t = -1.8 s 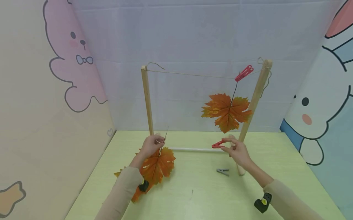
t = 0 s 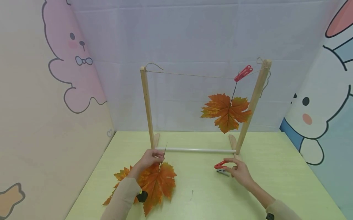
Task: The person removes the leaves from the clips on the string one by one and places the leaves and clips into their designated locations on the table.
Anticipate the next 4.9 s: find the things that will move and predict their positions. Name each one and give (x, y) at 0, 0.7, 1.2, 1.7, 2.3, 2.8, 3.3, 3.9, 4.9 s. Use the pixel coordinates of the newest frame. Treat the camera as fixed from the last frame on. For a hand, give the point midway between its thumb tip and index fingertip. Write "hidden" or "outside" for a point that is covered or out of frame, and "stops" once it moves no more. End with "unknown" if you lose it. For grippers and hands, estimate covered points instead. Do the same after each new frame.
orange maple leaf: (158, 183) (159, 188) (159, 190) (161, 190) (162, 190) stops
red clothespin: (221, 166) (222, 172) (221, 175) (222, 178) stops
left hand: (163, 157) (163, 163) (163, 167) (165, 168) (166, 168) (165, 169) (165, 169) (164, 167) (169, 150)
right hand: (222, 164) (223, 171) (222, 174) (223, 176) (224, 179) (226, 180) (226, 180) (227, 176) (228, 157)

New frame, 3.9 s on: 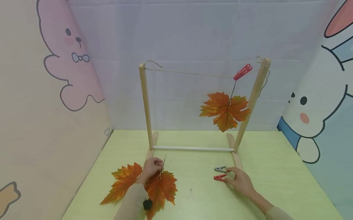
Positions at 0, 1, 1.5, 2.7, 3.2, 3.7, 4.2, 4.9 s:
left hand: (162, 165) (167, 148) (172, 144) (186, 135) (191, 134) (193, 124) (201, 116) (219, 106)
right hand: (225, 174) (226, 155) (229, 148) (235, 128) (237, 123) (239, 116) (241, 107) (244, 93)

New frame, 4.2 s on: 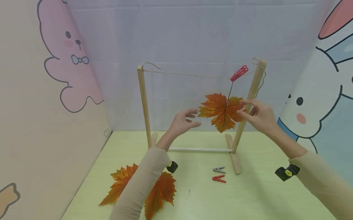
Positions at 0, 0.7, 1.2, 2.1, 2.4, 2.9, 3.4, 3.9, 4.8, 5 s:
orange maple leaf: (224, 111) (224, 111) (224, 111) (224, 111) (228, 114) (229, 118) (229, 119) (225, 120) (214, 123) (211, 124)
red clothespin: (239, 73) (239, 73) (239, 73) (239, 73) (239, 74) (239, 75) (238, 76) (238, 75) (237, 66) (238, 66)
left hand: (199, 117) (217, 107) (227, 98) (231, 92) (233, 95) (233, 97) (232, 97) (229, 99) (219, 104) (216, 105)
right hand: (238, 108) (240, 94) (246, 80) (243, 69) (242, 69) (241, 68) (241, 69) (240, 69) (241, 62) (242, 64)

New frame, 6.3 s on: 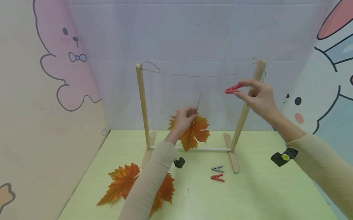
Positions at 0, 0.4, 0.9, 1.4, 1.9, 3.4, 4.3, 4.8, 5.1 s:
orange maple leaf: (191, 131) (187, 134) (181, 138) (177, 146) (173, 154) (173, 176) (173, 185) (173, 187) (172, 188)
red clothespin: (233, 89) (232, 98) (231, 108) (230, 118) (228, 125) (227, 148) (225, 156) (224, 160) (223, 162)
left hand: (197, 113) (193, 116) (187, 120) (182, 127) (177, 134) (174, 153) (173, 162) (173, 164) (172, 166)
right hand: (237, 89) (235, 99) (234, 109) (232, 118) (230, 125) (229, 148) (227, 155) (226, 159) (224, 161)

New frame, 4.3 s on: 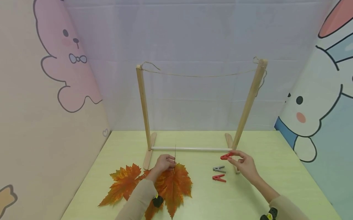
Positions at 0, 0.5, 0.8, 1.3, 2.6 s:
red clothespin: (226, 156) (225, 160) (225, 162) (224, 167) (222, 187)
right hand: (228, 155) (227, 159) (226, 161) (226, 166) (224, 187)

